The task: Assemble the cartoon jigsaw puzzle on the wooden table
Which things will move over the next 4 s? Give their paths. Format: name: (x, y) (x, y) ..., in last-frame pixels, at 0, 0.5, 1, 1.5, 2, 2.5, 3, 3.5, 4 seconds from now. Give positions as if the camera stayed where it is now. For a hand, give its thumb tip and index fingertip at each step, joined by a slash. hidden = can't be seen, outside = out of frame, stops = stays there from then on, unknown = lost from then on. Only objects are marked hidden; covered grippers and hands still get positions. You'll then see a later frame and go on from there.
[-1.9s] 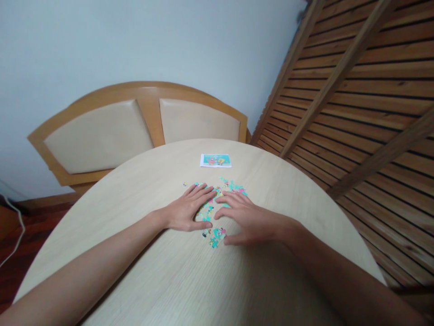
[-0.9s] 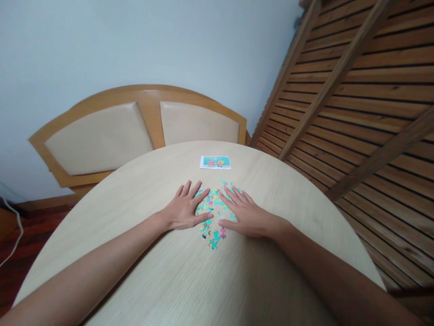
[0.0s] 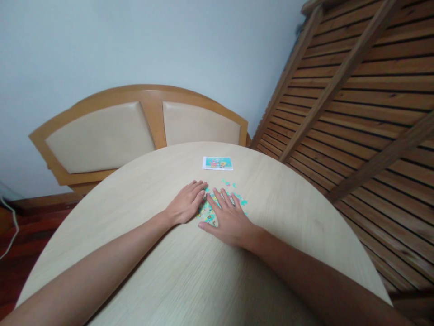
pile of colorful jigsaw pieces: (212, 205) (216, 196) (215, 186) (212, 186) stops
left hand: (204, 192)/(207, 185) (215, 212)/(209, 185) (216, 189)/(207, 177) (209, 198)/(201, 181) (207, 192)/(203, 178) (208, 178)/(198, 169) (200, 194)/(189, 179) (199, 195)/(192, 179) (194, 192)/(188, 182)
right hand: (198, 227)/(206, 196) (216, 212)/(220, 182) (210, 200)/(214, 178) (211, 204)/(215, 176) (217, 188)/(216, 176) (218, 179)/(220, 168) (219, 197)/(237, 181) (239, 189)/(241, 179) (239, 190)/(239, 180)

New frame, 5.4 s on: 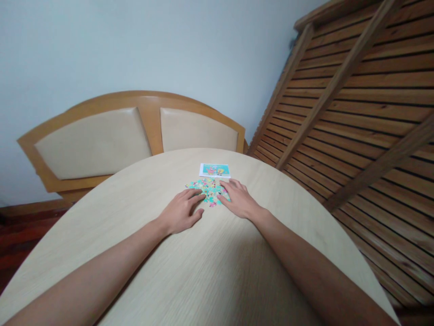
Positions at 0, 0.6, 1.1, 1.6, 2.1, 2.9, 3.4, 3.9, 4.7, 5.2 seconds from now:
yellow and brown jigsaw piece: hidden hidden (217, 215) (222, 226) (222, 226) (220, 223) stops
yellow patterned jigsaw piece: hidden hidden (213, 185) (213, 185) (213, 185) (221, 203) (225, 219) (222, 224) stops
left hand: (202, 209)/(207, 196) (215, 229)/(223, 216) (213, 223)/(221, 211) (215, 233)/(226, 226) (211, 223)/(213, 225) (212, 230)/(221, 226) (211, 225)/(222, 219) (211, 225)/(222, 219) (211, 227)/(222, 219) (211, 230)/(223, 220)
right hand: (218, 195)/(218, 182) (226, 204)/(220, 194) (221, 212)/(213, 206) (229, 201)/(228, 191) (233, 198)/(225, 190) (226, 207)/(219, 206) (230, 219)/(227, 222) (223, 227)/(225, 225) (222, 223)/(222, 220) (221, 223)/(221, 221)

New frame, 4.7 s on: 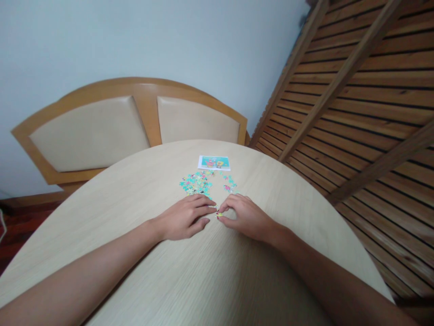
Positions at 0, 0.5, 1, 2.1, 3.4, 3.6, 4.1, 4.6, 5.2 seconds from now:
yellow jigsaw piece: hidden hidden hidden hidden (215, 183) (221, 194) (222, 201) (222, 206) (220, 208)
left hand: (209, 220)/(220, 213) (208, 224)/(221, 213) (208, 225)/(221, 216) (197, 195)/(196, 182) (212, 216)/(216, 214) (214, 225)/(220, 224) (214, 224)/(218, 223) stops
right hand: (220, 216)/(220, 213) (219, 216)/(220, 215) (219, 217)/(221, 217) (220, 219)/(220, 216) (222, 192)/(214, 187) (223, 197)/(219, 194) (223, 204)/(222, 199) (223, 207)/(221, 204) (221, 211)/(220, 207)

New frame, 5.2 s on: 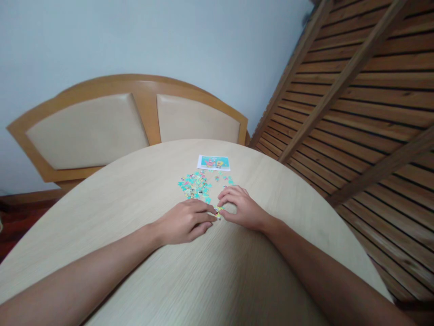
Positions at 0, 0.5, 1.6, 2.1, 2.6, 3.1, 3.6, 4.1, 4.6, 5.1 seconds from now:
left hand: (210, 224)/(218, 224) (208, 223)/(220, 223) (187, 190)/(191, 190) (188, 194)/(189, 191) (191, 195)/(194, 192) (189, 195)/(191, 193) (183, 198)/(190, 191) (195, 200)/(193, 197) (198, 202)/(201, 200) (210, 210)/(211, 206)

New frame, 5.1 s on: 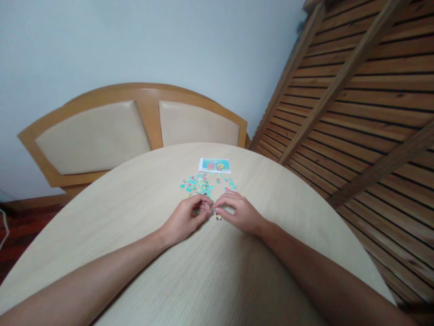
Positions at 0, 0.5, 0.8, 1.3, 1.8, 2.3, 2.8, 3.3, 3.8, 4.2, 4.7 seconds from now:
turquoise jigsaw piece: hidden hidden hidden hidden hidden (213, 195) (220, 205) (222, 217) (222, 220) (223, 222) (212, 218)
left hand: (212, 211)/(213, 208) (215, 231)/(223, 228) (213, 225)/(218, 228) (208, 208)/(210, 195) (204, 204)/(204, 194) (207, 208)/(215, 198) (209, 218)/(221, 212) (210, 224)/(217, 222) (209, 225)/(219, 222) (209, 223)/(221, 220) (209, 215)/(212, 212)
right hand: (215, 210)/(213, 210) (225, 199)/(222, 200) (224, 202)/(223, 203) (224, 203)/(221, 204) (224, 203)/(221, 204) (222, 202)/(221, 200) (223, 206)/(225, 207) (224, 224)/(223, 222) (224, 225)/(223, 217) (227, 227)/(223, 217) (213, 224)/(213, 216)

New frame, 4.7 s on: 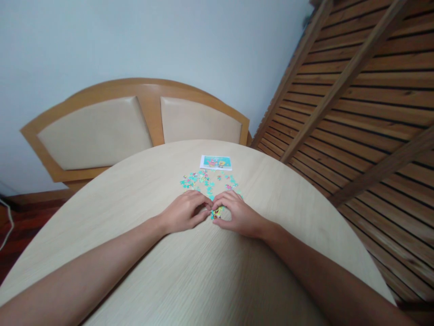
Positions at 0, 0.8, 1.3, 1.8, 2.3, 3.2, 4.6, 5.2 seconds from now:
turquoise jigsaw piece: (213, 215) (221, 207) (225, 203) (225, 204) (225, 205) (229, 211) stops
left hand: (210, 212)/(213, 209) (212, 220)/(214, 220) (213, 225)/(217, 221) (212, 224)/(213, 221) (211, 225)/(215, 223) stops
right hand: (214, 221)/(213, 212) (218, 218)/(216, 215) (233, 200)/(225, 197) (221, 219)/(216, 217) (228, 207)/(224, 202) (232, 206)/(230, 207) (233, 189)/(232, 190) (232, 191)/(230, 179)

